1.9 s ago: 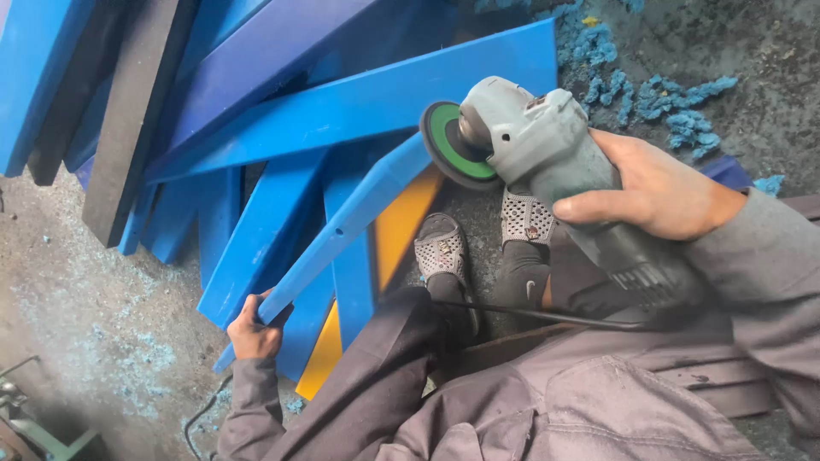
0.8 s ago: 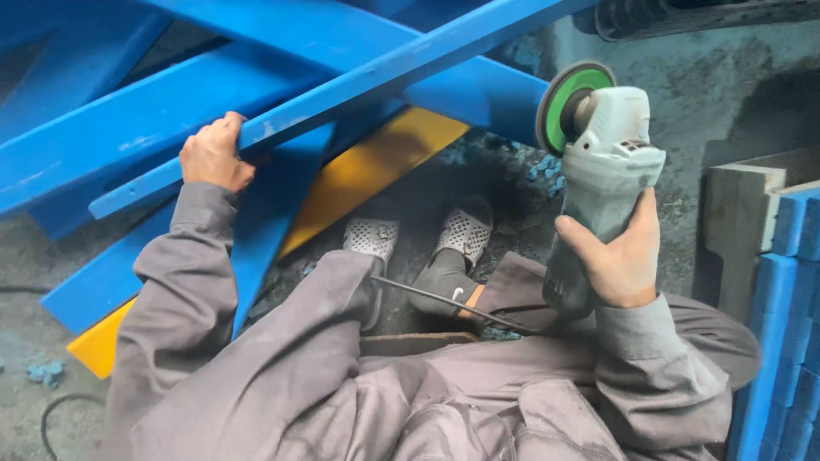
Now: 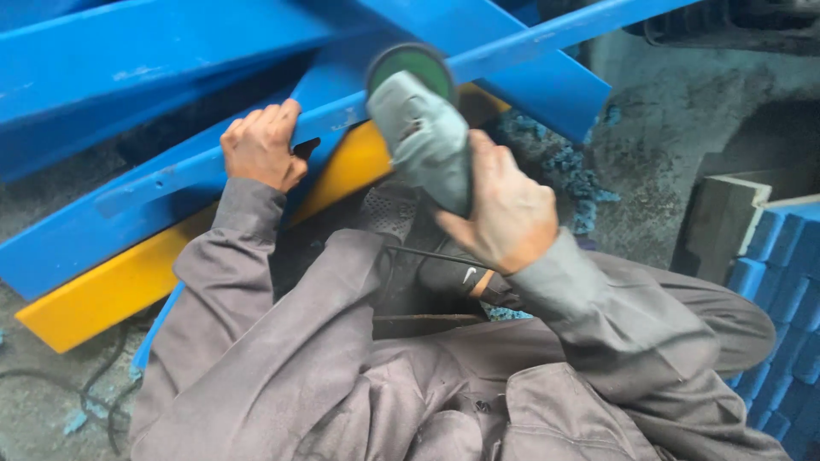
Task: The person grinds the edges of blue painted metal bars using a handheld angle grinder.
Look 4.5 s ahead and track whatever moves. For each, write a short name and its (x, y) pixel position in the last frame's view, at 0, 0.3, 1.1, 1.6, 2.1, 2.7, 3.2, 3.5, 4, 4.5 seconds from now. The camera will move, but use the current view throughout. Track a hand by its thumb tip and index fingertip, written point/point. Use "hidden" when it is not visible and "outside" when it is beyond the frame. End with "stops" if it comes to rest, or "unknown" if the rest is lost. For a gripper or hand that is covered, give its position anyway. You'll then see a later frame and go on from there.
angle grinder with green disc: (429, 143) (516, 126) (471, 114) (603, 94) (753, 58) (706, 132) (625, 141) (503, 160) (297, 222) (438, 173)
long blue bar with drilled holes: (404, 90) (400, 91) (373, 96) (395, 87) (404, 72) (408, 76) (486, 55) (469, 73) (430, 110) (416, 112)
left hand: (293, 151)/(291, 125) (309, 139)/(286, 130) (305, 136)/(291, 120) (301, 148)/(289, 130) (312, 137)/(284, 123) (324, 141)/(316, 115) (281, 186)/(268, 162) (307, 179)/(283, 162) (303, 172)/(277, 159) (308, 178)/(276, 168)
right hand: (446, 213)/(489, 124) (502, 187)/(561, 111) (462, 181)/(515, 95) (558, 159)/(642, 101) (692, 68)/(801, 28) (632, 172)/(720, 139) (569, 189)/(640, 145) (486, 213)/(537, 158) (329, 269)/(312, 198) (439, 227)/(473, 166)

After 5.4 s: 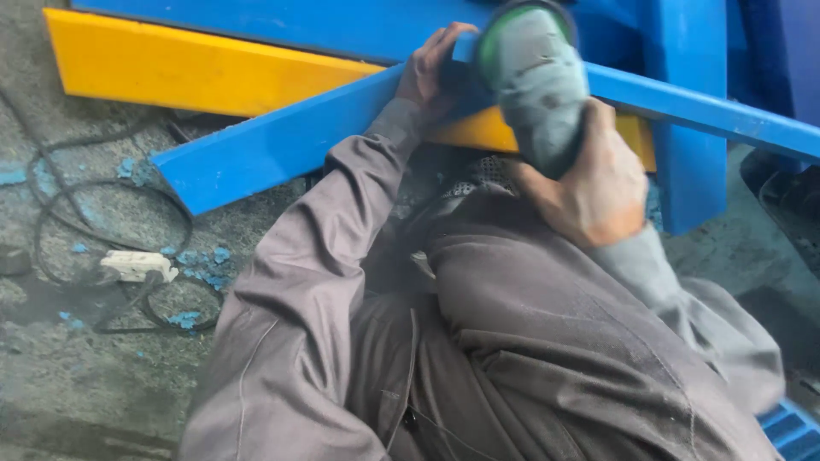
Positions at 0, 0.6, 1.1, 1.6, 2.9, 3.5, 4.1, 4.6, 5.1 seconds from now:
angle grinder with green disc: (543, 102) outside (591, 112) outside hidden outside (801, 357) (814, 364) (775, 349)
long blue bar with drilled holes: (660, 100) (737, 107) (706, 85) (682, 91) (695, 83) outside outside outside outside
left hand: (483, 73)/(476, 35) (502, 57)/(493, 33) (503, 56)/(496, 19) (500, 57)/(497, 20) (511, 41)/outside outside outside outside outside
right hand: (515, 168)/(589, 100) (798, 232)/outside (563, 186)/(638, 115) (813, 227)/outside unknown

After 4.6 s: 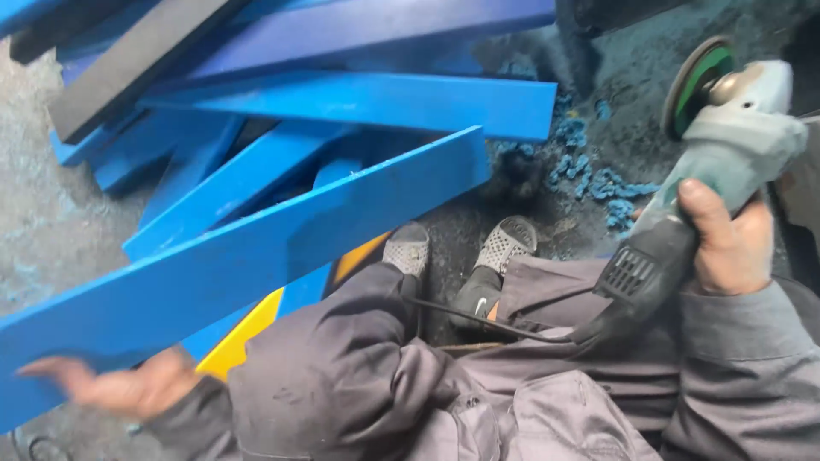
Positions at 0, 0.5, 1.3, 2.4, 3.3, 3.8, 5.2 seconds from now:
angle grinder with green disc: (705, 179) (675, 195) (682, 191) (622, 178) (458, 140) (638, 74) (451, 159)
long blue bar with drilled holes: (218, 275) (290, 280) (355, 232) (382, 141) (366, 152) (368, 161) (327, 202)
left hand: (47, 360)/(58, 312) (193, 330)/(206, 315) (303, 277)/(296, 246) (390, 156)/(380, 128) (365, 165)/(359, 148) (365, 178)/(359, 159) (315, 219)/(297, 209)
right hand: (689, 185)/(697, 166) (671, 196)/(681, 168) (666, 191)/(675, 166) (608, 192)/(611, 170) (466, 191)/(498, 120) (589, 126)/(667, 80) (453, 209)/(482, 154)

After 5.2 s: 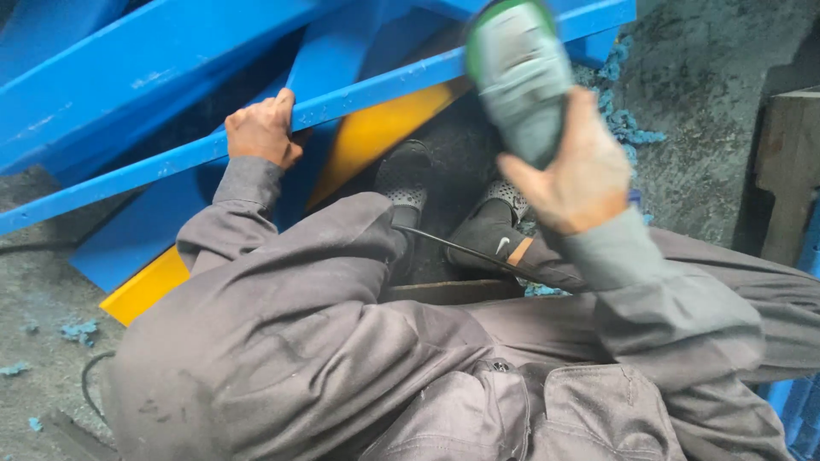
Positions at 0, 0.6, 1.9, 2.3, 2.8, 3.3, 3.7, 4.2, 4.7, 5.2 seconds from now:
angle grinder with green disc: (525, 92) (696, 90) (738, 167) (689, 136) (618, 123) (494, 131) (479, 142) (568, 107) (694, 105) (503, 128)
long blue bar with drilled holes: (327, 109) (332, 115) (410, 38) (386, 61) (465, 86) (465, 74) (449, 88) (442, 88) (438, 91) (424, 93)
left hand: (309, 128)/(287, 110) (310, 131)/(288, 115) (408, 54)/(417, 11) (336, 89)/(332, 68) (379, 116)/(377, 91) (389, 122)/(363, 102) (375, 116)/(357, 102) (369, 115)/(359, 104) (373, 122)/(357, 110) (362, 114)/(357, 107)
right hand: (507, 158)/(570, 95) (632, 114)/(718, 84) (687, 183)/(746, 151) (639, 163)/(706, 125) (571, 161)/(647, 124) (486, 188)/(538, 122) (480, 195)/(528, 125) (536, 168)/(607, 113) (635, 147)/(711, 124) (494, 186)/(549, 129)

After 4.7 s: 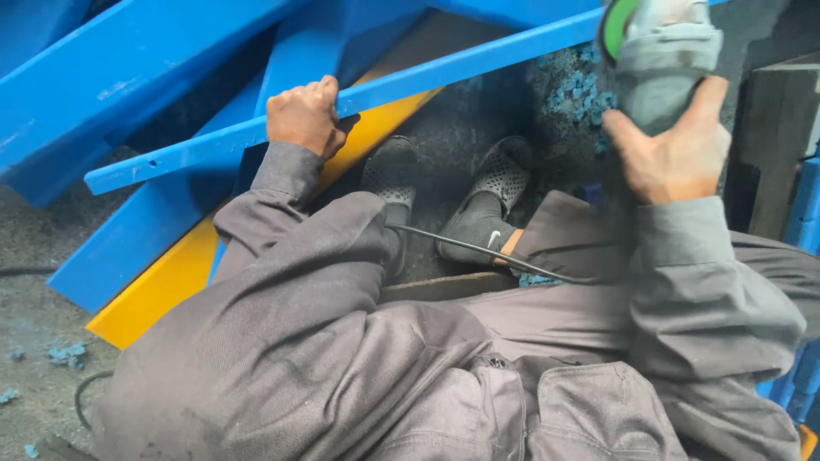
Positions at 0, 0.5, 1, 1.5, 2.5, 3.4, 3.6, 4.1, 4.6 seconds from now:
angle grinder with green disc: (660, 77) (474, 114) (711, 124) (744, 164) (707, 126) (383, 126) (351, 147) (514, 35) (434, 57)
long blue bar with drilled holes: (410, 83) (396, 87) (406, 85) (480, 60) (431, 18) (435, 19) (445, 13) (449, 14) (424, 38)
left hand: (347, 120)/(330, 108) (335, 112)/(329, 105) (354, 118)/(331, 99) (475, 75)/(463, 38) (306, 117)/(288, 90) (288, 182)/(277, 154) (287, 180)/(277, 150) (301, 168)/(281, 151) (294, 167)/(278, 147)
right hand: (606, 124)/(678, 95) (470, 174)/(519, 112) (666, 135)/(732, 106) (742, 148)/(778, 123) (691, 139)/(721, 99) (407, 178)/(411, 99) (393, 198)/(383, 113) (498, 104)/(547, 34) (452, 118)/(471, 34)

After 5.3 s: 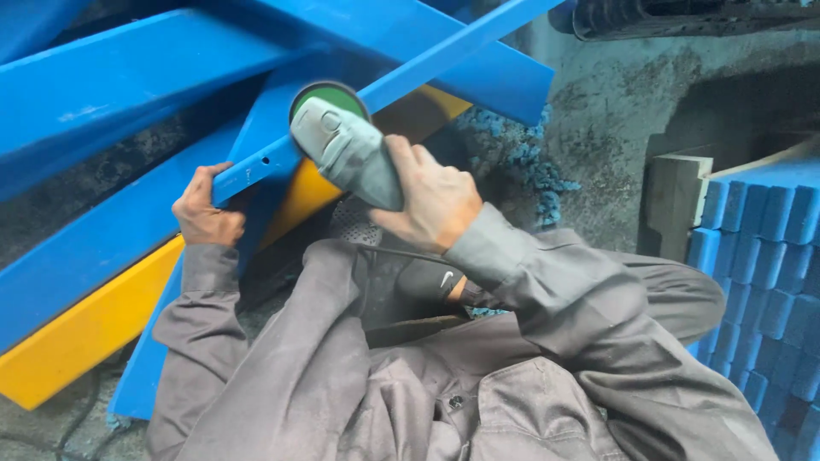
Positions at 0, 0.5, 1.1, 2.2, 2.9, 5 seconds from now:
angle grinder with green disc: (352, 156) (560, 99) (243, 225) (264, 238) (262, 223) hidden
long blue bar with drilled holes: (416, 74) (475, 64) (389, 110) (377, 136) (361, 125) (401, 92)
left hand: (243, 191)/(228, 166) (241, 201)/(217, 181) (245, 186)/(216, 173) (255, 194)/(222, 182) (249, 197)/(215, 191) (314, 151)/(284, 100)
right hand: (379, 216)/(397, 139) (523, 141)/(585, 102) (279, 278)/(268, 206) (288, 287)/(283, 220) (294, 272)/(290, 206) unknown

